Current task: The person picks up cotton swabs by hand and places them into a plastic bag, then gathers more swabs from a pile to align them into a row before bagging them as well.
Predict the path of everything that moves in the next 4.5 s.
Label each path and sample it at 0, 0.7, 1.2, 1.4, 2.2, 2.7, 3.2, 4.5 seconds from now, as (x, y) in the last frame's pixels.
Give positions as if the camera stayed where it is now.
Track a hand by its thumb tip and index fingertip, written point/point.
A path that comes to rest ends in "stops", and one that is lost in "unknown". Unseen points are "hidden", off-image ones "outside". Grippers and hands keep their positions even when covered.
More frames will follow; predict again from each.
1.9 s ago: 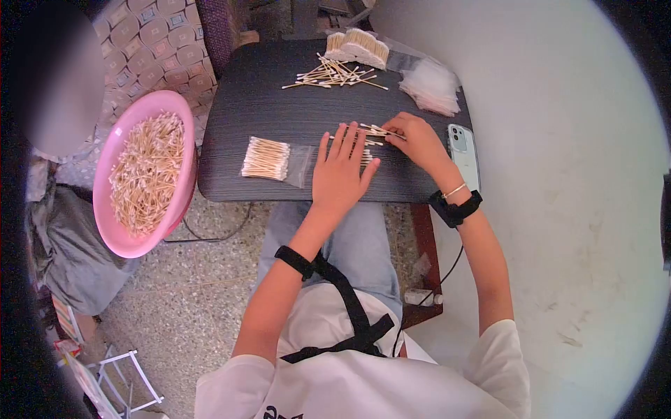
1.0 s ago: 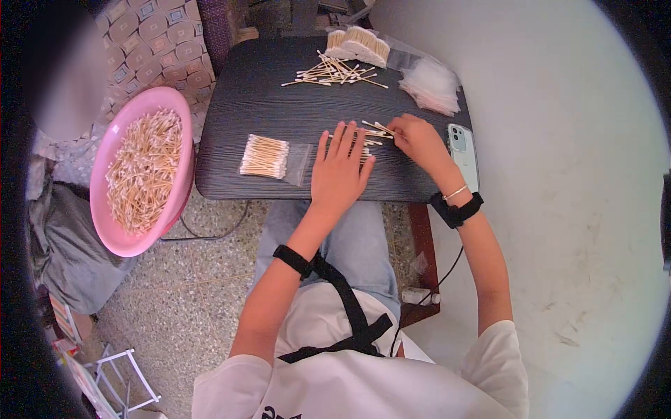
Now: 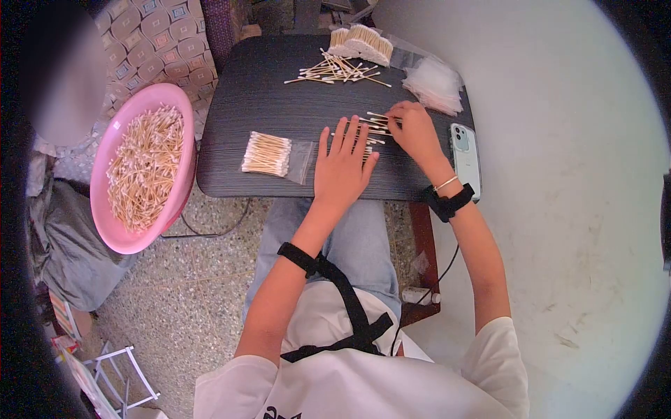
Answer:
small row of wooden cotton swabs: (379, 124) (372, 125) (373, 123) (370, 123) (363, 129) stops
right hand: (390, 120)/(387, 116) (380, 126)/(380, 123) (382, 120)/(380, 114) (380, 126)/(378, 106) (383, 143)/(371, 121) (370, 143)/(367, 117) (376, 139)/(363, 120) (363, 174)/(369, 143)

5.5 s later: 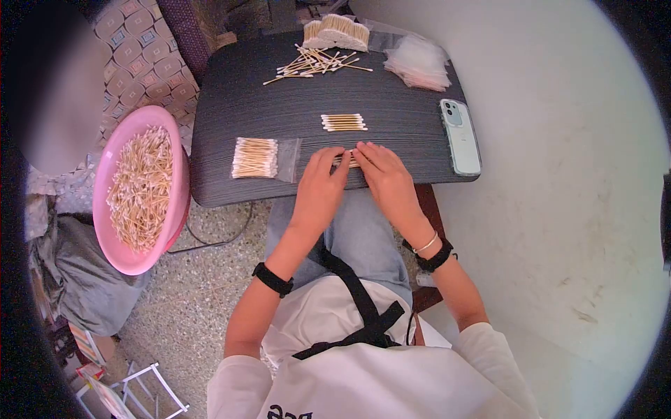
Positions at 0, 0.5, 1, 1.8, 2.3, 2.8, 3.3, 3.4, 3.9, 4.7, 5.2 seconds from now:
clear plastic bag of cotton swabs: (265, 158) (265, 158) (265, 158) (265, 158) (265, 158) (265, 158) (265, 158) (265, 157) (268, 161) (273, 169) (273, 170)
bunch of wooden cotton swabs: (347, 161) (353, 164) (354, 166) (348, 209) (339, 218) (328, 240) (336, 195) (329, 188) (306, 181) (295, 178) (293, 179)
left hand: (340, 176)/(349, 152) (339, 175)/(344, 158) (343, 173)/(341, 165) (332, 193)/(357, 177) (327, 191)/(356, 186) (317, 194)/(326, 193) (299, 178)/(279, 163) (295, 172)/(280, 163) (288, 177)/(280, 174) (290, 187)/(286, 184) (292, 190)/(289, 186)
right hand: (365, 174)/(358, 151) (366, 173)/(360, 160) (361, 171)/(362, 164) (348, 217)/(343, 233) (340, 224)/(337, 245) (331, 238)/(330, 258) (340, 206)/(344, 211) (336, 200)/(339, 207) (314, 188)/(316, 204) (300, 181)/(306, 201) (295, 177)/(298, 195)

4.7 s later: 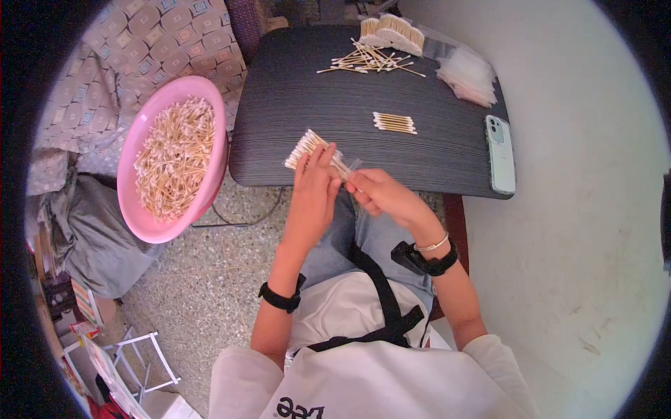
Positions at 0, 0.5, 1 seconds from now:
right hand: (347, 173)/(351, 194) (342, 168)/(341, 187) (352, 180)/(355, 176)

